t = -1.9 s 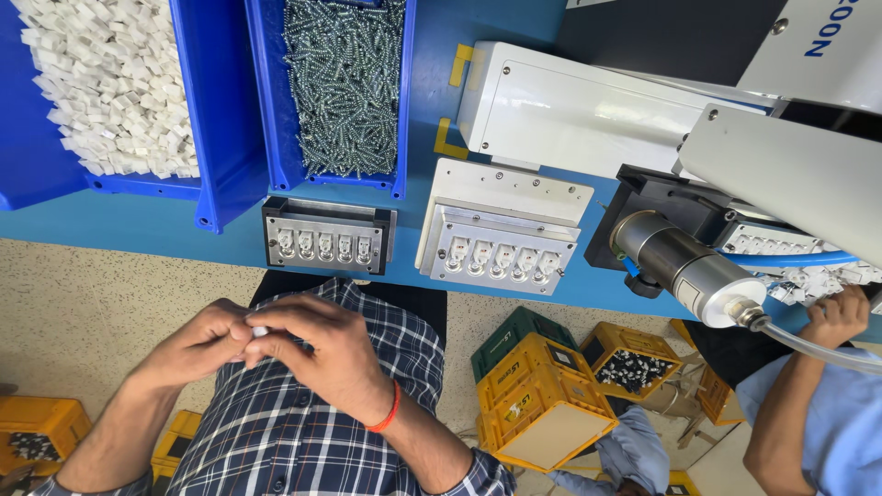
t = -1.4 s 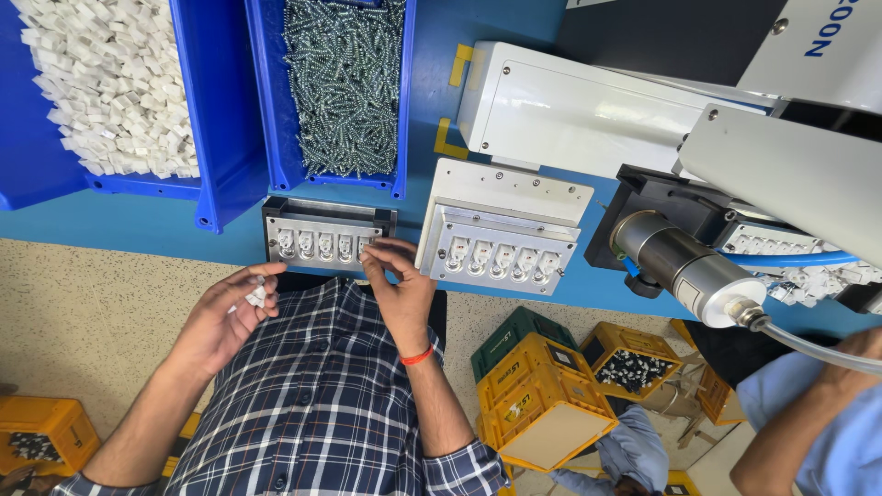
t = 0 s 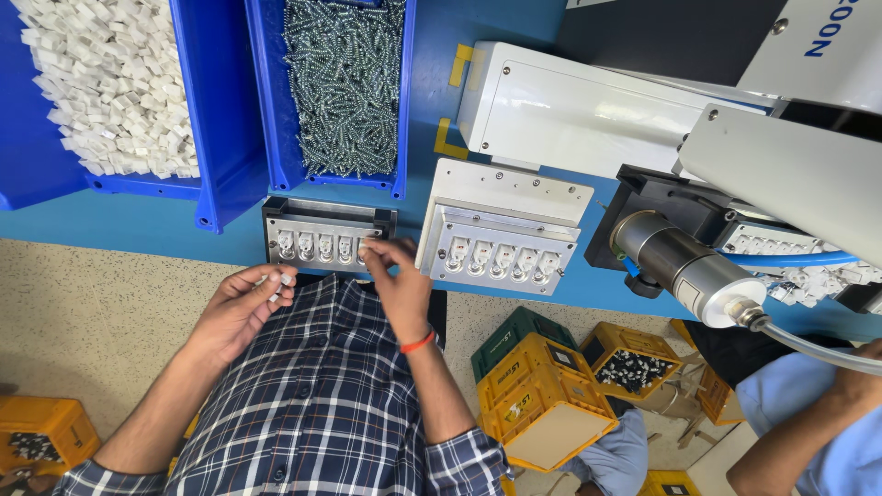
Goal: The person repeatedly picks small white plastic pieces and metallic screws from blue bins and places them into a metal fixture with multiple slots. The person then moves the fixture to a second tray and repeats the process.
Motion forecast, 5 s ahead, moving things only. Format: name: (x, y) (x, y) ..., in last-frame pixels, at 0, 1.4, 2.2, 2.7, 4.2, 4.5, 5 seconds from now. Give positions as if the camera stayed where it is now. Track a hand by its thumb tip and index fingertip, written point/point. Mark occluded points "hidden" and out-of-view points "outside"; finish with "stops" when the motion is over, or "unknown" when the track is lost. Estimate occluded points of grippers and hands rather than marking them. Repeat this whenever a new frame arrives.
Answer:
handful of white plastic pieces: (276, 285) (256, 289) (278, 285) (254, 273) (258, 283) (257, 279) (245, 283)
left hand: (274, 278)/(292, 273) (248, 271)/(270, 296) (281, 274)/(305, 292) (260, 269)/(277, 263) (257, 281)/(268, 274) (256, 278)/(279, 264) (234, 262)/(269, 264)
right hand: (358, 257)/(365, 244) (343, 250)/(343, 241) (303, 283)/(299, 272) (323, 251)/(324, 244) (272, 295)/(269, 272) (308, 254)/(307, 244) (304, 245)/(303, 239)

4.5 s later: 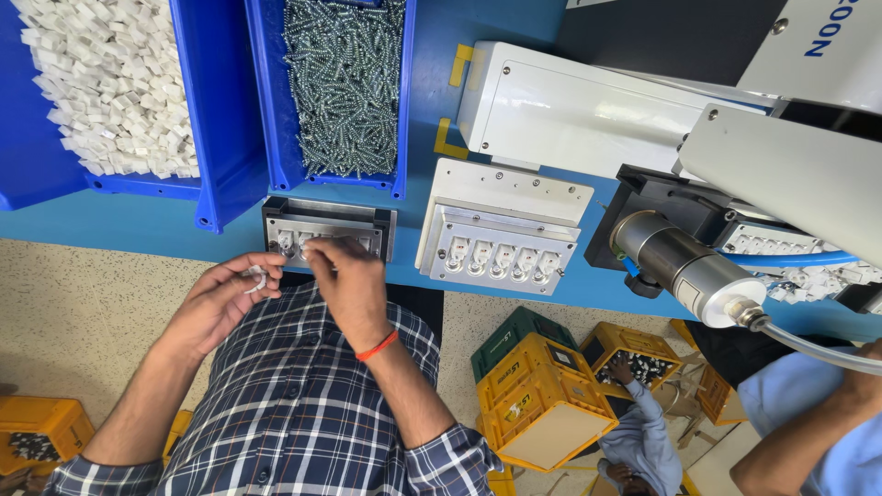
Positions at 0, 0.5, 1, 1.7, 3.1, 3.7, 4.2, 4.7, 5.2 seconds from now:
metal five-slot fixture plate: (324, 237) (324, 237) (324, 237) (324, 237) (324, 237) (324, 237) (324, 237) (324, 237) (335, 280)
handful of white plastic pieces: (256, 278) (245, 282) (238, 288) (108, 187) hidden hidden hidden hidden hidden
left hand: (255, 277)/(279, 263) (234, 262)/(269, 264) (232, 283)/(263, 293) (97, 185)/(116, 180) (263, 288)/(255, 245) (227, 257)/(252, 252) (122, 248)/(140, 229) (277, 261)/(259, 238) (108, 275)/(89, 271)
right hand: (308, 253)/(307, 244) (303, 244)/(302, 239) (273, 268)/(270, 250) (285, 261)/(285, 248) (340, 270)/(345, 242) (357, 252)/(350, 232) (85, 249)/(75, 237) (263, 266)/(249, 244) (344, 274)/(331, 249)

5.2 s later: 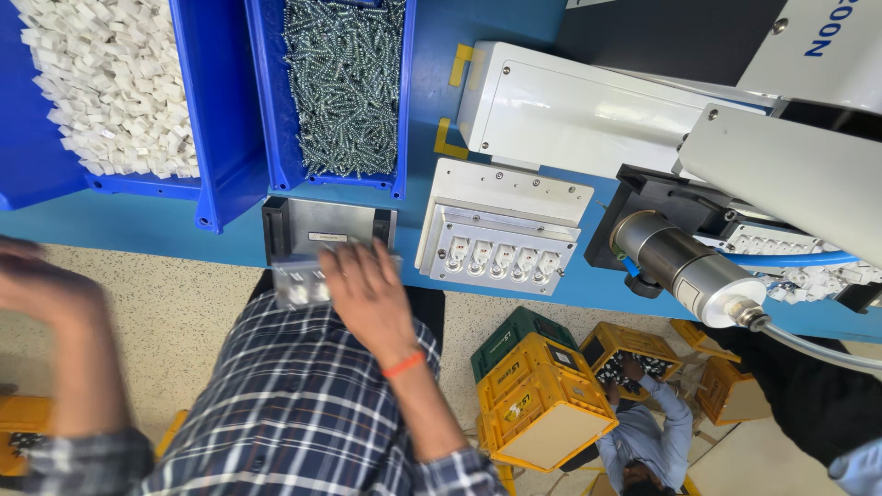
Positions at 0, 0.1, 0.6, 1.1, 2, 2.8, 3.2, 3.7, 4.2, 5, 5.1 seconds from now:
metal five-slot fixture plate: (332, 280) (380, 297) (645, 293) (644, 295) (644, 295) (644, 295) (644, 295) (644, 295) (644, 295) hidden hidden
metal five-slot fixture plate: (502, 259) (502, 259) (502, 261) (378, 300) (326, 245) stops
handful of metal screws: hidden hidden hidden hidden hidden hidden hidden hidden (322, 145) (301, 124) (301, 123)
left hand: (105, 276)/(86, 272) (121, 291)/(102, 290) (490, 260)/(522, 225) (353, 303)/(370, 269) (367, 300)/(362, 253) (398, 313)/(395, 276) (375, 253)/(374, 220) (359, 121)/(370, 95) (306, 133)/(314, 124) (312, 131)/(323, 104) (309, 129)/(325, 114)
right hand: (342, 274)/(329, 249) (386, 300)/(389, 274) (655, 299)/(660, 288) (648, 258)/(661, 240) (487, 295)/(491, 231) (752, 172)/(779, 156) (741, 164)/(776, 144) (615, 285)/(631, 281) (528, 321)/(536, 307) (428, 338)/(428, 333) (423, 339)/(421, 334)

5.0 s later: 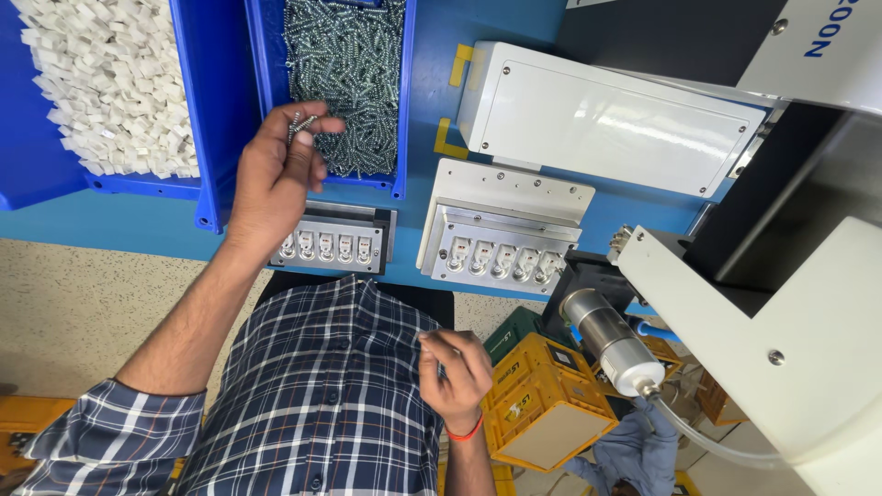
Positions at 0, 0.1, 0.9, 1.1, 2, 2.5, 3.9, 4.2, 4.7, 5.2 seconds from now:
handful of metal screws: (299, 125) (299, 124) (312, 320) (309, 319) (259, 281) (289, 292) (291, 295) (258, 284) (262, 284) (275, 279)
left hand: (310, 133)/(321, 106) (307, 130)/(324, 116) (314, 328)/(317, 305) (307, 328)/(305, 308) (260, 288)/(283, 289) (291, 299)/(308, 306) (294, 303)/(309, 288) (263, 287)/(276, 288) (259, 284)/(276, 287) (269, 283)/(279, 282)
right hand: (427, 339)/(427, 335) (421, 341)/(420, 335) (322, 333)/(320, 302) (322, 333)/(315, 309) (368, 267)/(368, 258) (324, 292)/(330, 268) (303, 302)/(302, 294) (320, 284)/(323, 275) (328, 262)/(325, 251) (330, 261)/(329, 251)

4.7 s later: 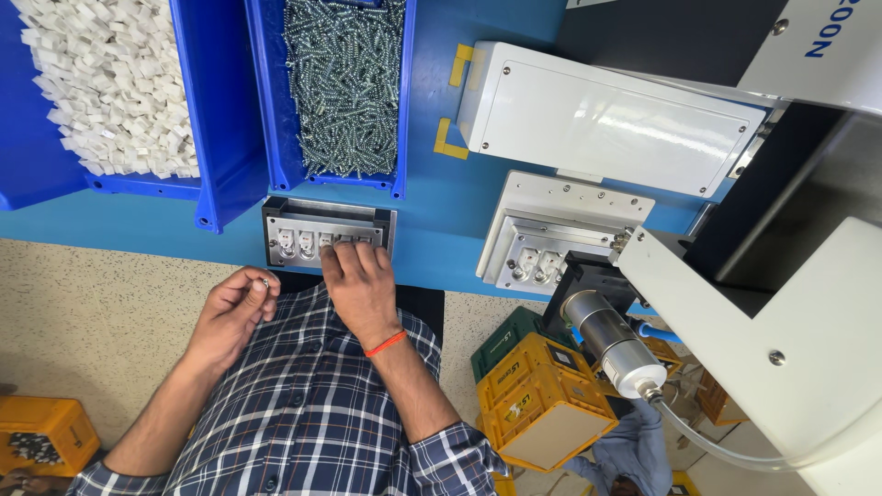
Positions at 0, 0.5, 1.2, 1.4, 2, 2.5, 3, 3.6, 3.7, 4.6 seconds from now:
handful of metal screws: (263, 282) (276, 278) (280, 278) (290, 288) (261, 277) (261, 288) (248, 282) hidden hidden hidden
left hand: (260, 283)/(277, 286) (270, 282)/(280, 281) (274, 279)/(286, 279) (283, 287)/(294, 289) (263, 282)/(275, 265) (267, 289)/(282, 289) (235, 276)/(252, 287) (223, 281)/(228, 280) (234, 282)/(235, 279) (81, 70)/(107, 90)
right hand: (330, 261)/(327, 250) (331, 261)/(330, 250) (332, 258)/(332, 251) (299, 290)/(299, 279) (315, 260)/(310, 247) (274, 297)/(267, 286) (276, 280)/(276, 272) (284, 259)/(283, 248) (285, 259)/(280, 244) (322, 324)/(330, 310)

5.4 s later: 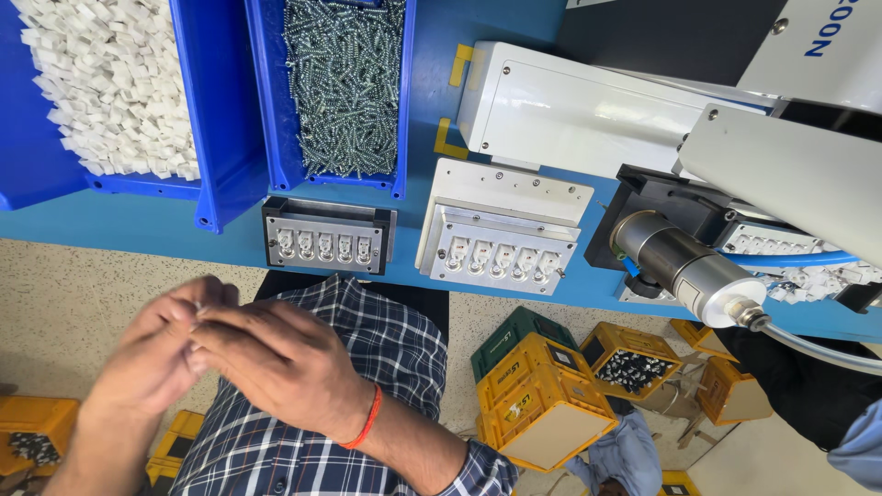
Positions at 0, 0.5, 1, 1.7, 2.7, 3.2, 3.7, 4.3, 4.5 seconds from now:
handful of white plastic pieces: (197, 331) (237, 291) (254, 292) (261, 285) (282, 280) (266, 279) (278, 280) (270, 283) (263, 277)
left hand: (179, 307)/(205, 328) (237, 303)/(246, 287) (258, 294)/(268, 286) (262, 287)/(275, 280) (280, 266)/(305, 262) (259, 267)/(285, 267) (268, 274)/(291, 285) (275, 275)/(300, 256) (259, 269)/(278, 260)
right hand: (205, 370)/(204, 334) (343, 287)/(342, 277) (361, 257)/(363, 248) (362, 251)/(362, 242) (347, 259)/(347, 246) (344, 249)/(344, 241) (320, 258)/(325, 244) (326, 258)/(326, 248) (326, 250)/(325, 242)

